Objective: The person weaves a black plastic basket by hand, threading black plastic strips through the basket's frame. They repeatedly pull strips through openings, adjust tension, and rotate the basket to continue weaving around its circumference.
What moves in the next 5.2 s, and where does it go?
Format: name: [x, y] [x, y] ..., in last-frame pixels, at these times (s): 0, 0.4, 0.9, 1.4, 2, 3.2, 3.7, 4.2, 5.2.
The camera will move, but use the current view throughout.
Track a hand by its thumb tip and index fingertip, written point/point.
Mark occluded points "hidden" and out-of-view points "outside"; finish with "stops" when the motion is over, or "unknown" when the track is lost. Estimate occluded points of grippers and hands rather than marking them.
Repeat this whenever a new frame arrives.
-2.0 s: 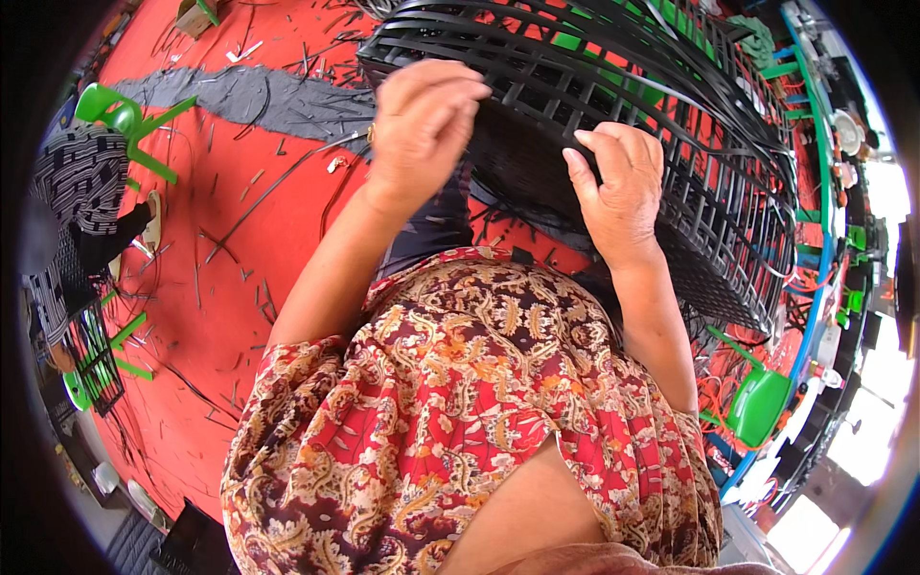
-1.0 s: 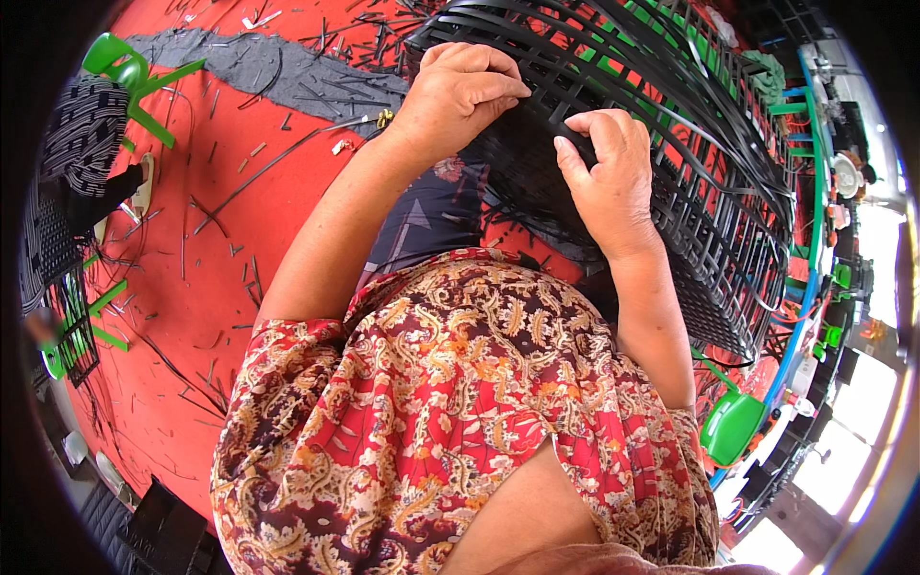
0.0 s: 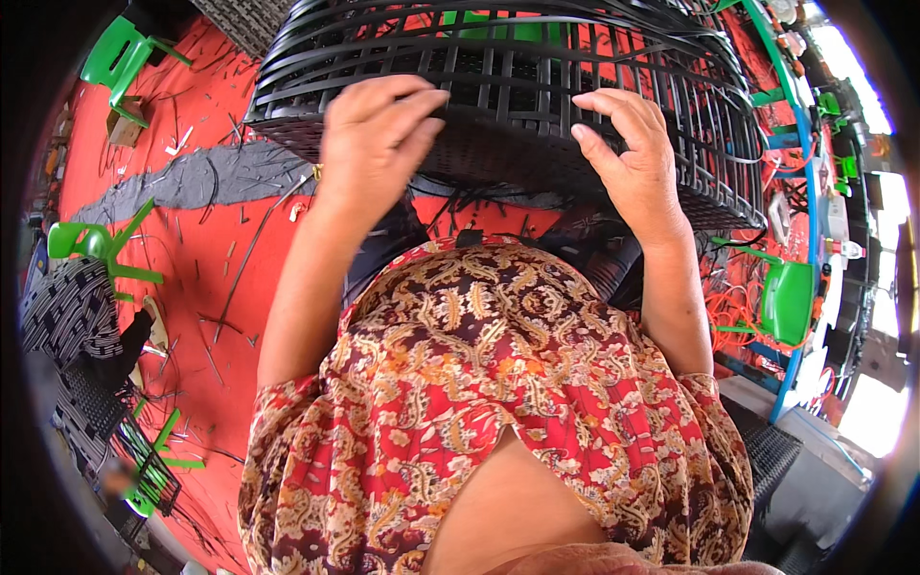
black woven plastic basket: [517, 86] [496, 74] [498, 76] [530, 75] [509, 58] [521, 62] [537, 56] [528, 54] [535, 69]
black plastic weaving strip: [510, 115] [489, 93] [477, 107] [581, 121] [557, 121] [622, 145] [664, 156] [659, 150] [697, 180]
left hand: [429, 123]/[443, 95] [450, 104]/[456, 83] [445, 112]/[449, 97] [529, 129]/[544, 103] [513, 120]/[529, 108] [588, 146]/[611, 139] [604, 145]/[628, 130] [621, 148]/[639, 141] [667, 182]/[686, 167]
right hand: [575, 133]/[580, 103] [518, 119]/[525, 89] [506, 129]/[506, 113] [625, 154]/[636, 115] [580, 142]/[589, 127] [636, 167]/[651, 150] [703, 185]/[725, 157] [675, 177]/[681, 152] [709, 202]/[716, 176]

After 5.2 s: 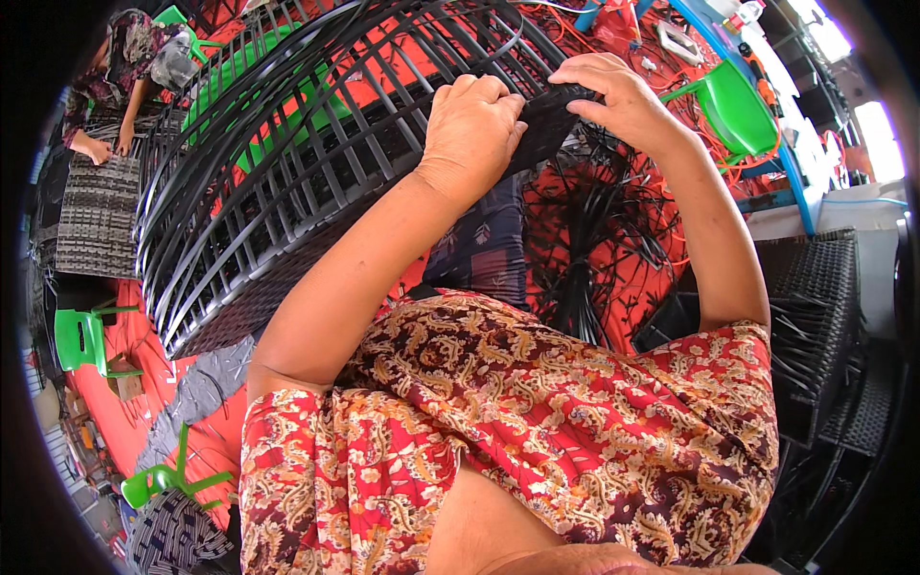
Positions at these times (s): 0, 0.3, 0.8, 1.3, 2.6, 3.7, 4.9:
black woven plastic basket: [338, 151] [345, 145] [349, 140] [355, 131] [400, 103] [414, 122] [414, 122]
black plastic weaving strip: [543, 98] [551, 98] [584, 95] [586, 92] [593, 93] [677, 51] [619, 25]
left hand: [518, 127]/[521, 99] [518, 121]/[532, 97] [523, 125]/[540, 106] [519, 125]/[536, 106] [505, 132]/[526, 109] [614, 22]/[610, 45] outside/[614, 2]
right hand: [575, 104]/[558, 77] [571, 106]/[556, 86] [621, 93]/[627, 74] [599, 82]/[593, 83] [612, 93]/[597, 84] [738, 71]/[718, 50] [615, 64]/[610, 49]

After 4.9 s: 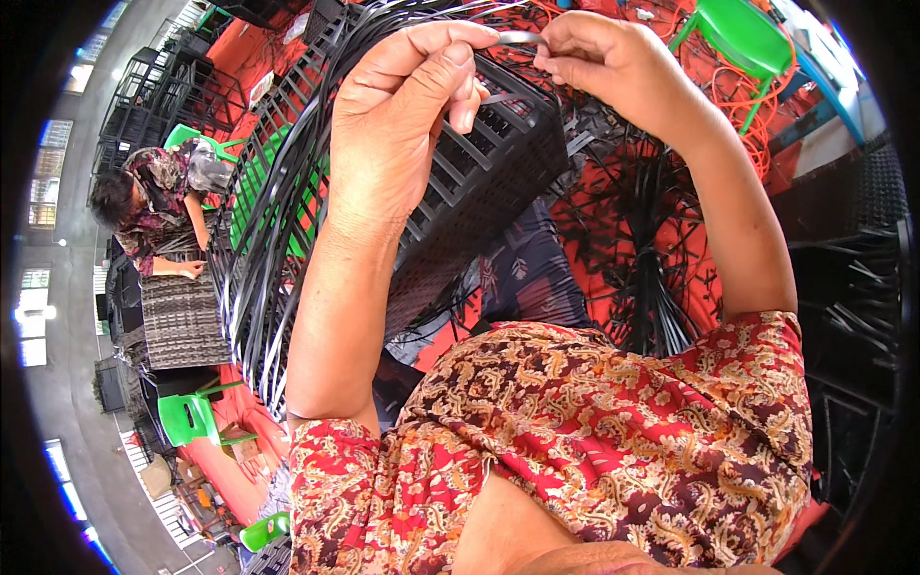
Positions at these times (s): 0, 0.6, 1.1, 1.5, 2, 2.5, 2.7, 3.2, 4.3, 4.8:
black woven plastic basket: [402, 194] [402, 194] [402, 194] [402, 194] [408, 194] [412, 190] [424, 194] [435, 182] [419, 184] [413, 191]
black plastic weaving strip: [517, 37] [485, 13] [487, 31] [513, 74] [539, 93] [540, 90] [536, 91] [499, 82] [480, 72] [498, 91]
left hand: [455, 45]/[482, 33] [441, 57]/[461, 35] [442, 68]/[464, 50] [483, 80]/[498, 71] [531, 73]/[539, 78] [522, 55]/[529, 67] [517, 67]/[523, 69] [438, 81]/[452, 70] [413, 104]/[428, 85] [462, 118]/[465, 112]
right hand: [549, 68]/[539, 54] [532, 21]/[521, 26] [531, 47]/[521, 50] [561, 77]/[539, 74] [557, 107]/[540, 100] [562, 107]/[548, 104] [563, 114]/[545, 107] [556, 113]/[534, 103] [539, 109]/[521, 99] [539, 99]/[512, 88]

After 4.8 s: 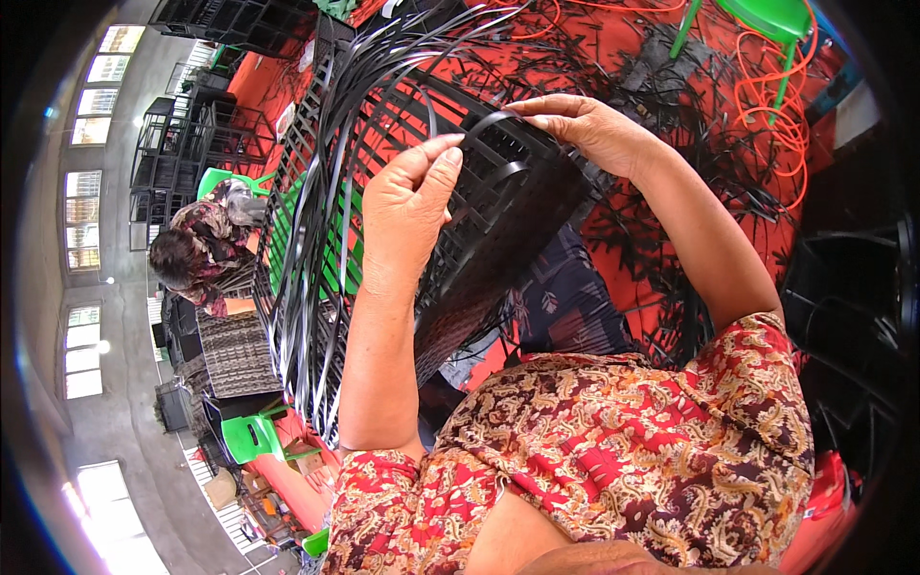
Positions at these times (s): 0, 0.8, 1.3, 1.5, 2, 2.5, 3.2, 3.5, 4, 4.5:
black woven plastic basket: [424, 230] [407, 234] [407, 234] [395, 240] [403, 229] [401, 223] [389, 236] [388, 231] [397, 224] [412, 231]
black plastic weaving strip: [489, 119] [501, 118] [505, 117] [514, 110] [516, 114] [504, 108] [606, 138] [579, 131] [551, 111] [559, 118]
left hand: [453, 157]/[459, 148] [478, 127]/[490, 133] [491, 124]/[501, 129] [511, 113]/[512, 130] [500, 105]/[500, 121] [483, 91]/[491, 112] [521, 173]/[511, 144] [544, 146]/[536, 137] [542, 145]/[537, 136] [544, 157]/[555, 133]
right hand: [532, 118]/[507, 110] [527, 119]/[521, 117] [532, 107]/[521, 108] [533, 109]/[519, 110] [519, 121]/[508, 117] [503, 106]/[494, 94] [659, 160]/[659, 150] [649, 135]/[629, 103] [556, 110]/[513, 89] [569, 116]/[549, 97]

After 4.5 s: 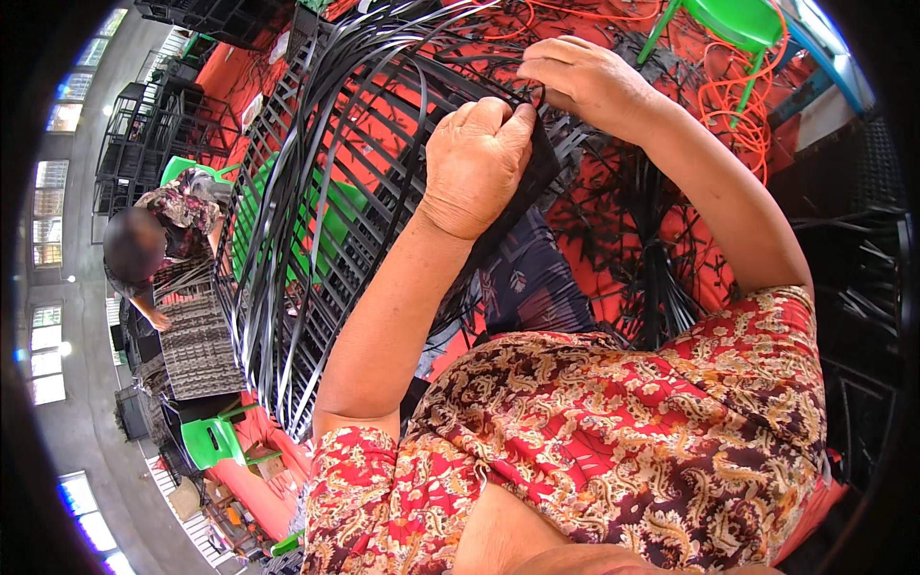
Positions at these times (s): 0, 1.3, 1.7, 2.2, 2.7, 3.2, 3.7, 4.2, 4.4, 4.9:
black woven plastic basket: [381, 201] [355, 211] [357, 207] [357, 206] [358, 205] [358, 205] [356, 212] [357, 203] [354, 207] [329, 273]
black plastic weaving strip: [536, 95] [475, 47] [434, 36] [428, 38] [488, 76] [508, 93] [528, 76] [593, 112] [542, 102] hidden
left hand: [520, 132]/[533, 107] [505, 111]/[500, 107] [497, 111]/[493, 112] [495, 106]/[494, 100] [493, 101]/[498, 95] [485, 108]/[490, 101] [501, 111]/[499, 100] [519, 122]/[530, 101] [518, 125]/[531, 104] [551, 149]/[555, 119]
right hand: [545, 95]/[528, 75] outside outside/[482, 13] [480, 49]/[469, 48] [538, 78]/[515, 72] [524, 105]/[512, 98] [588, 75]/[586, 82] [649, 136]/[649, 129] [573, 84]/[556, 80] [578, 72]/[572, 80]

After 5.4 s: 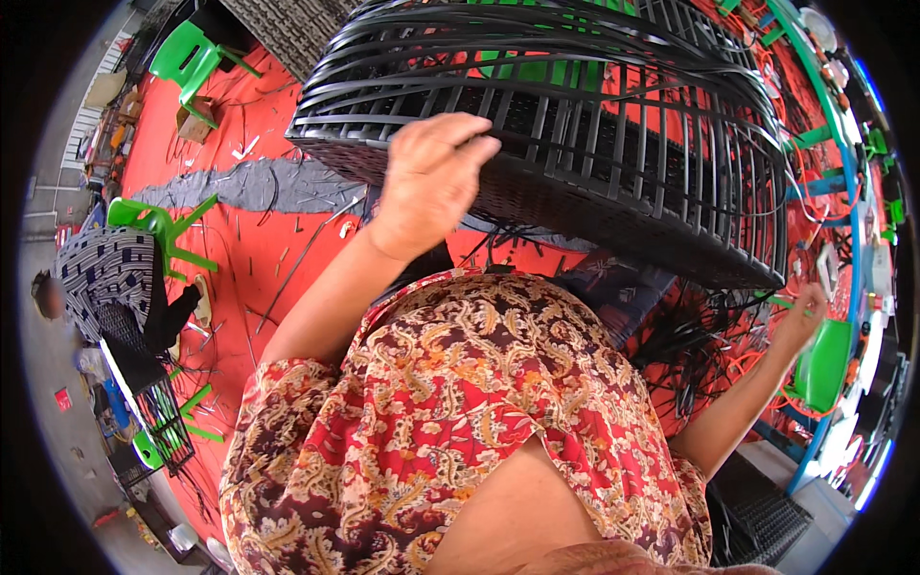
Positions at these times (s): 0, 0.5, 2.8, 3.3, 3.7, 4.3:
black woven plastic basket: [561, 144] [531, 143] [536, 158] stops
long black plastic strip: hidden [594, 109] [751, 125] [329, 32] outside [487, 88]
left hand: [474, 166]/[493, 146] [414, 126]/[409, 87] unknown
right hand: [803, 285]/[805, 277] [690, 172]/[693, 155] unknown

